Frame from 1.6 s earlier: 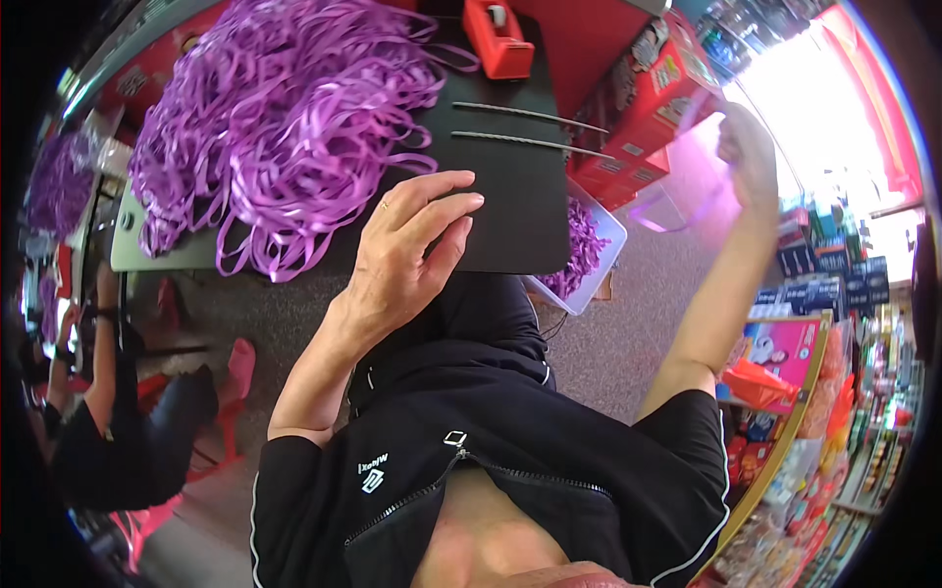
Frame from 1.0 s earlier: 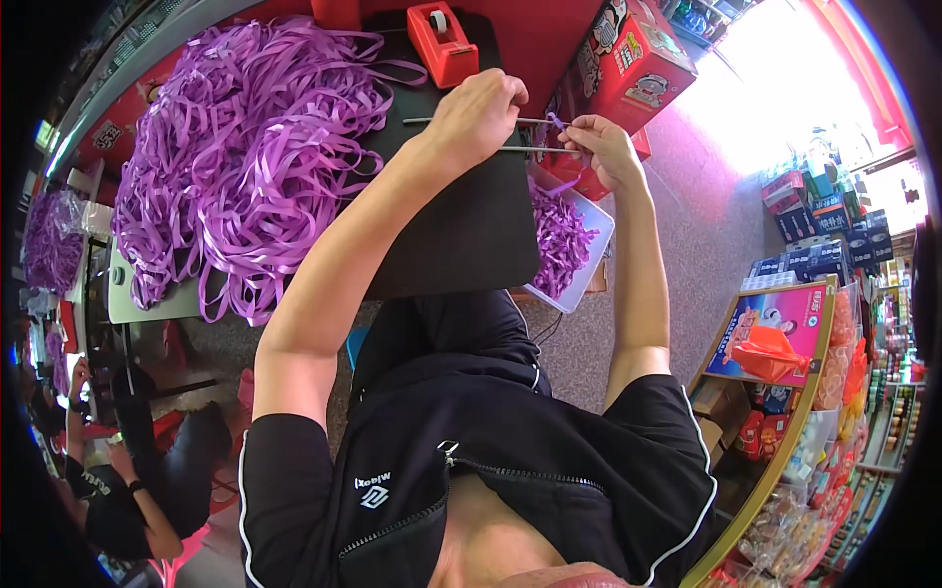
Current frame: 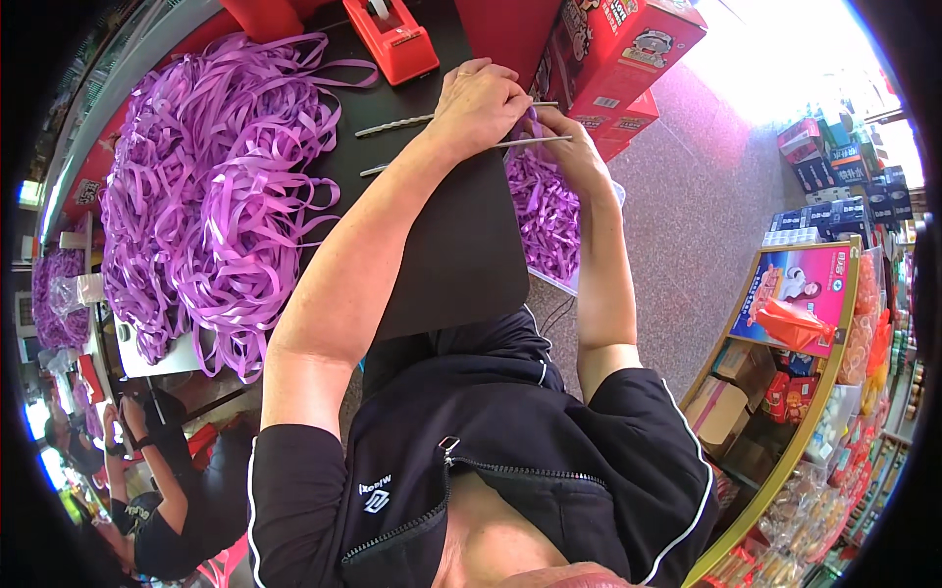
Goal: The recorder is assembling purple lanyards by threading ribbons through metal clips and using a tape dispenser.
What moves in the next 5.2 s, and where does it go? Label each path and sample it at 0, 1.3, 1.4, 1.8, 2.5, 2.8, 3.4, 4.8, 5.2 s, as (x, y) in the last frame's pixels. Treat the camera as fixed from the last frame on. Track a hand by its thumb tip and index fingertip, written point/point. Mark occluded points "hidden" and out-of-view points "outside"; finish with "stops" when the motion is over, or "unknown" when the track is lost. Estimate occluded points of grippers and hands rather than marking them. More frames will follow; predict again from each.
purple ribbon lanyard: (531, 123) (527, 143) (529, 145) (524, 154) (519, 150) (526, 149) (512, 164) (523, 216) (562, 249)
right hand: (530, 123)/(521, 116) (525, 158)/(525, 149) (525, 164)/(526, 156) (515, 204)/(517, 193) (529, 194)/(524, 188) (528, 195)/(526, 190) (508, 226)/(506, 217) (525, 327)/(519, 319) (595, 380)/(578, 362)

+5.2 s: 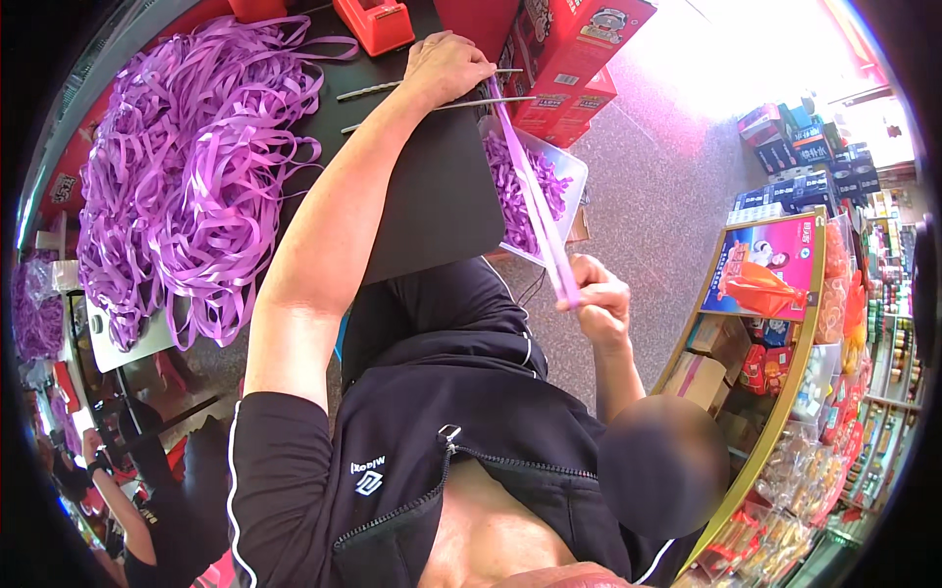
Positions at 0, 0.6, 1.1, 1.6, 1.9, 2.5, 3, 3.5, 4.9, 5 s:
purple ribbon lanyard: (533, 198) (519, 35) (492, 53) (500, 103) (498, 122) (520, 127) (503, 58) (501, 86) (509, 98) (513, 98)
left hand: (492, 69)/(482, 68) (491, 72)/(483, 70) (485, 87)/(486, 78) (479, 80)/(486, 66) (481, 80)/(488, 69) (481, 77)/(491, 66) (482, 79)/(489, 67) (482, 78)/(486, 64) (504, 44)/(498, 70) (511, 44)/(506, 72)
right hand: (578, 318)/(559, 302) outside outside (467, 90)/(455, 95) (508, 183)/(497, 191) (576, 174)/(545, 171) (520, 9)/(495, 13) (495, 53)/(481, 58) (527, 78)/(501, 107) (533, 81)/(510, 109)

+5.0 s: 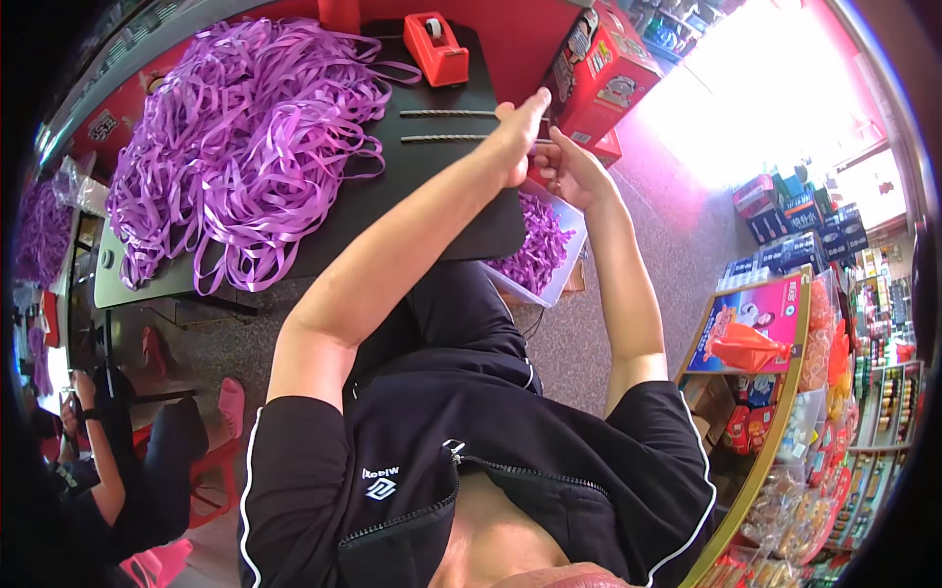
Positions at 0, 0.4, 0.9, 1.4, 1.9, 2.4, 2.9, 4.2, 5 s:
purple ribbon lanyard: (539, 143) (526, 128) (528, 133) hidden hidden hidden hidden (531, 134) (532, 140)
piece of clear tape: hidden hidden hidden hidden hidden (468, 54) (474, 55) (552, 79) hidden
left hand: (545, 96)/(535, 121) (544, 120)/(540, 137) (512, 101)/(533, 107) (519, 102)/(549, 100) (523, 109)/(547, 116) (520, 105)/(549, 104) (522, 106)/(553, 105) (514, 100)/(530, 102) (543, 120)/(546, 120)
right hand: (555, 131)/(534, 152) (556, 131)/(534, 153) (569, 124)/(549, 124) (455, 31)/(460, 46) (478, 27)/(481, 34) (477, 51)/(479, 56) (478, 58)/(480, 64) (558, 80)/(543, 85) (559, 138)/(549, 126)

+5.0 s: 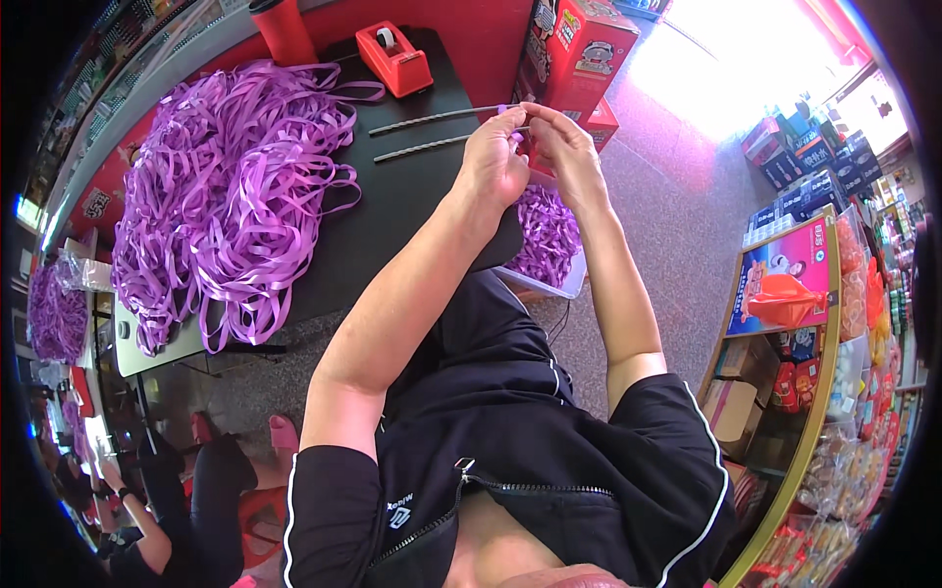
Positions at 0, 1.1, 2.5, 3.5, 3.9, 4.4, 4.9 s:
left hand: (519, 105)/(525, 104) (481, 96)/(503, 99) unknown
right hand: (541, 120)/(528, 110) (526, 97)/(525, 103) (504, 118)/(505, 129) (492, 124)/(468, 119) (497, 125)/(479, 120) (513, 114)/(507, 121) (511, 113)/(516, 119)

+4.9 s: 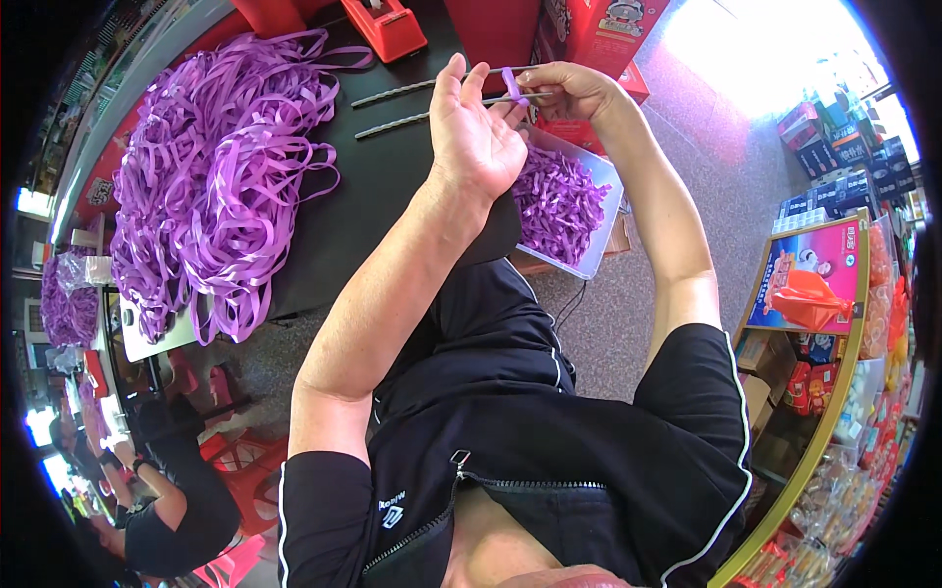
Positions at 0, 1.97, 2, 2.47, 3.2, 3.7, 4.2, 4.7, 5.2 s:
right hand: (520, 76)/(526, 83) (509, 88)/(493, 92) (510, 88)/(492, 90) (518, 87)/(503, 89) (504, 83)/(500, 87) (524, 84)/(517, 84) (533, 73)/(529, 78) (520, 80)/(516, 88) (509, 60)/(502, 70)

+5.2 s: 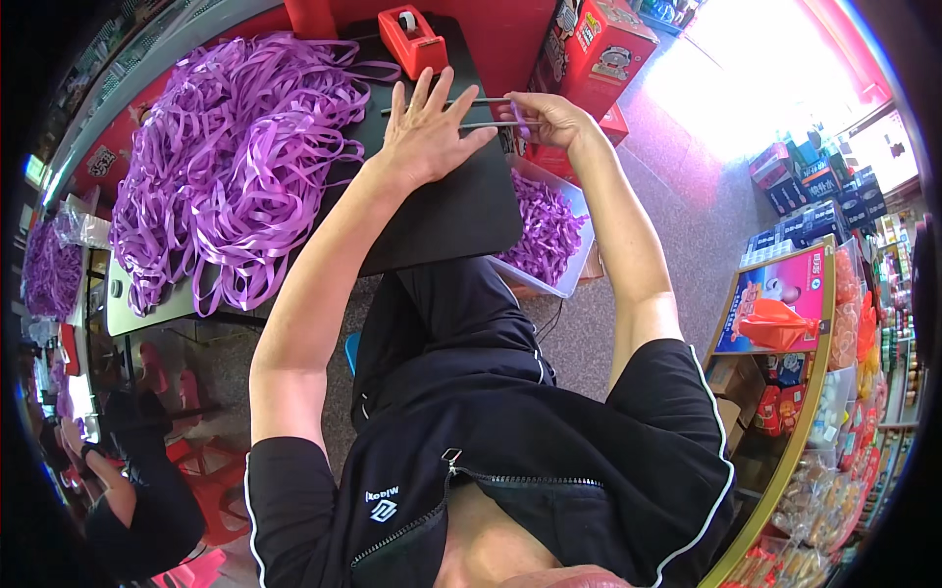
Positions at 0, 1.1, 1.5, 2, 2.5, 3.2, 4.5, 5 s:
purple ribbon lanyard: hidden hidden hidden hidden hidden hidden (189, 164) (401, 97)
right hand: (514, 93)/(506, 102) (523, 118)/(520, 126) (524, 90)/(516, 96) (533, 95)/(526, 94) (568, 161)/(575, 154) (609, 158)/(604, 149) (203, 141)/(199, 148) outside

